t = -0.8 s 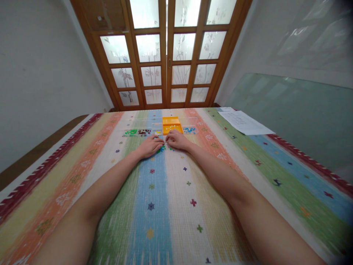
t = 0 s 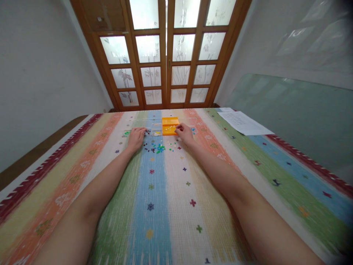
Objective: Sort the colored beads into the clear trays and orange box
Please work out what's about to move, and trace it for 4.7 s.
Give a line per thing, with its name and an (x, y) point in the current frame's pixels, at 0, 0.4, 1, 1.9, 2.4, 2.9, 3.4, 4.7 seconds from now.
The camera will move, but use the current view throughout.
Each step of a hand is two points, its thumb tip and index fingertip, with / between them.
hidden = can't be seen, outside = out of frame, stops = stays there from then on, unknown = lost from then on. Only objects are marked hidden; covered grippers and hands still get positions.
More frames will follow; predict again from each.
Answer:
left hand: (144, 131)/(148, 131) (144, 132)/(147, 131) (148, 135)/(150, 134) (153, 143)/(156, 145) (153, 143)/(153, 144) (158, 140)/(157, 141) (158, 139)/(158, 140) (151, 146)/(153, 146)
right hand: (177, 130)/(177, 129) (176, 129)/(173, 128) (163, 145)/(161, 146) (180, 127)/(179, 128) (174, 131)/(172, 131) (162, 142)/(161, 141) (167, 137)/(166, 137) (158, 148)/(153, 149)

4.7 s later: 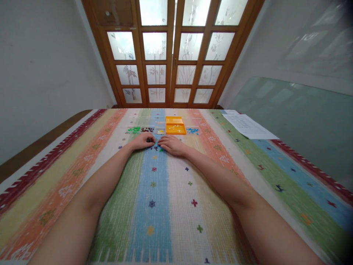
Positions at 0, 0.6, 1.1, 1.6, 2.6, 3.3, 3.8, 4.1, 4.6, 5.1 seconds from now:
dark brown bead: (153, 141) (154, 139) (145, 129) hidden hidden hidden hidden hidden hidden hidden
small blue bead: (159, 144) (182, 126) (184, 127) hidden hidden hidden hidden hidden hidden hidden
left hand: (154, 144)/(156, 144) (154, 142)/(154, 142) (145, 131)/(146, 131) (134, 127)/(134, 128) (142, 129)/(142, 131) (146, 131)/(146, 132) (143, 130)/(144, 132) (141, 129)/(141, 131) (144, 141)/(145, 141) (147, 138)/(147, 138)
right hand: (161, 146)/(156, 147) (182, 126)/(178, 128) (184, 128)/(183, 130) (164, 141)/(163, 142) (158, 151)/(154, 152) (174, 132)/(170, 130) (166, 136)/(161, 132) (153, 132)/(150, 128) (161, 142)/(158, 142) (178, 145)/(175, 147)

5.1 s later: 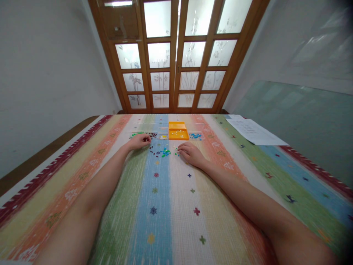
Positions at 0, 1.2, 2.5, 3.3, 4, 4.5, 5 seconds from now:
small green bead: hidden hidden hidden (162, 150) (158, 148) (143, 137) (133, 134)
left hand: (149, 143)/(150, 144) (153, 138)/(154, 139) (157, 150)/(160, 150) (159, 151)/(164, 151) (158, 151)/(158, 152) (144, 138)/(144, 139) (133, 134)/(133, 134)
right hand: (181, 151)/(177, 152) (179, 152)/(177, 154) (180, 132)/(179, 132) (173, 140)/(171, 141) (167, 144)/(166, 144) (164, 148)/(163, 149) (161, 152)/(161, 153)

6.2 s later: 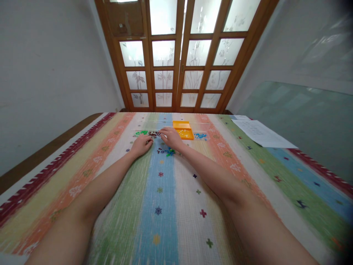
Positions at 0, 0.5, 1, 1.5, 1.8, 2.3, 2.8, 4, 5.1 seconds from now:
small green bead: hidden hidden (167, 153) (148, 136) (138, 133) hidden hidden hidden hidden
left hand: (153, 142)/(153, 144) (165, 152)/(166, 152) (168, 156)/(168, 156) (148, 137)/(148, 137) (139, 133)/(139, 132) (139, 135)/(141, 135) (143, 137)/(145, 137) (149, 141)/(151, 141) (165, 151)/(164, 152)
right hand: (160, 136)/(157, 134) (171, 137)/(168, 138) (171, 140)/(168, 141) (163, 150)/(161, 151) (162, 152)/(161, 154) (163, 148)/(160, 149) (163, 150)/(158, 150) (161, 132)/(158, 128) (171, 142)/(169, 143)

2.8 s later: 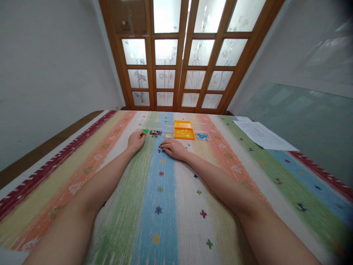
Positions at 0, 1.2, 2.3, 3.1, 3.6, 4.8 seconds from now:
small green bead: hidden hidden hidden hidden (169, 152) (159, 144)
left hand: (144, 136)/(146, 136) (150, 140)/(152, 140) (166, 150)/(165, 151) (163, 147)/(162, 149) (168, 154)/(170, 154) (160, 145)/(160, 146)
right hand: (164, 149)/(159, 149) (162, 131)/(159, 128) (172, 141)/(170, 143) (183, 132)/(183, 133) (198, 130)/(196, 132) (177, 138)/(176, 139)

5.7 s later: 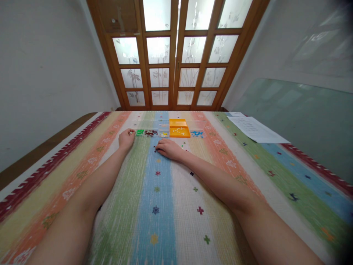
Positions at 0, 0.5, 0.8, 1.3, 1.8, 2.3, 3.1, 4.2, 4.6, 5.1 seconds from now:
dark brown bead: (156, 149) (158, 146) (156, 128) hidden hidden hidden hidden hidden hidden hidden
small green bead: hidden hidden hidden hidden (166, 152) (165, 151) (143, 135) (135, 132) hidden hidden
dark brown bead: hidden hidden hidden hidden hidden hidden hidden (159, 144) (159, 131) hidden
left hand: (135, 133)/(135, 132) (137, 134)/(138, 134) (144, 138)/(146, 137) (158, 147)/(160, 146) (164, 155)/(167, 154) (164, 154)/(166, 154) (143, 136)/(143, 136) (135, 134)/(136, 133) (143, 138)/(145, 138) (144, 139)/(146, 139)
right hand: (158, 151)/(156, 152) (159, 146)/(158, 147) (158, 128)/(157, 128) (169, 133)/(167, 133) (169, 136)/(168, 135) (168, 138)/(166, 137) (162, 144)/(161, 145) (161, 145)/(159, 145) (160, 132)/(158, 130) (167, 133)/(164, 132)

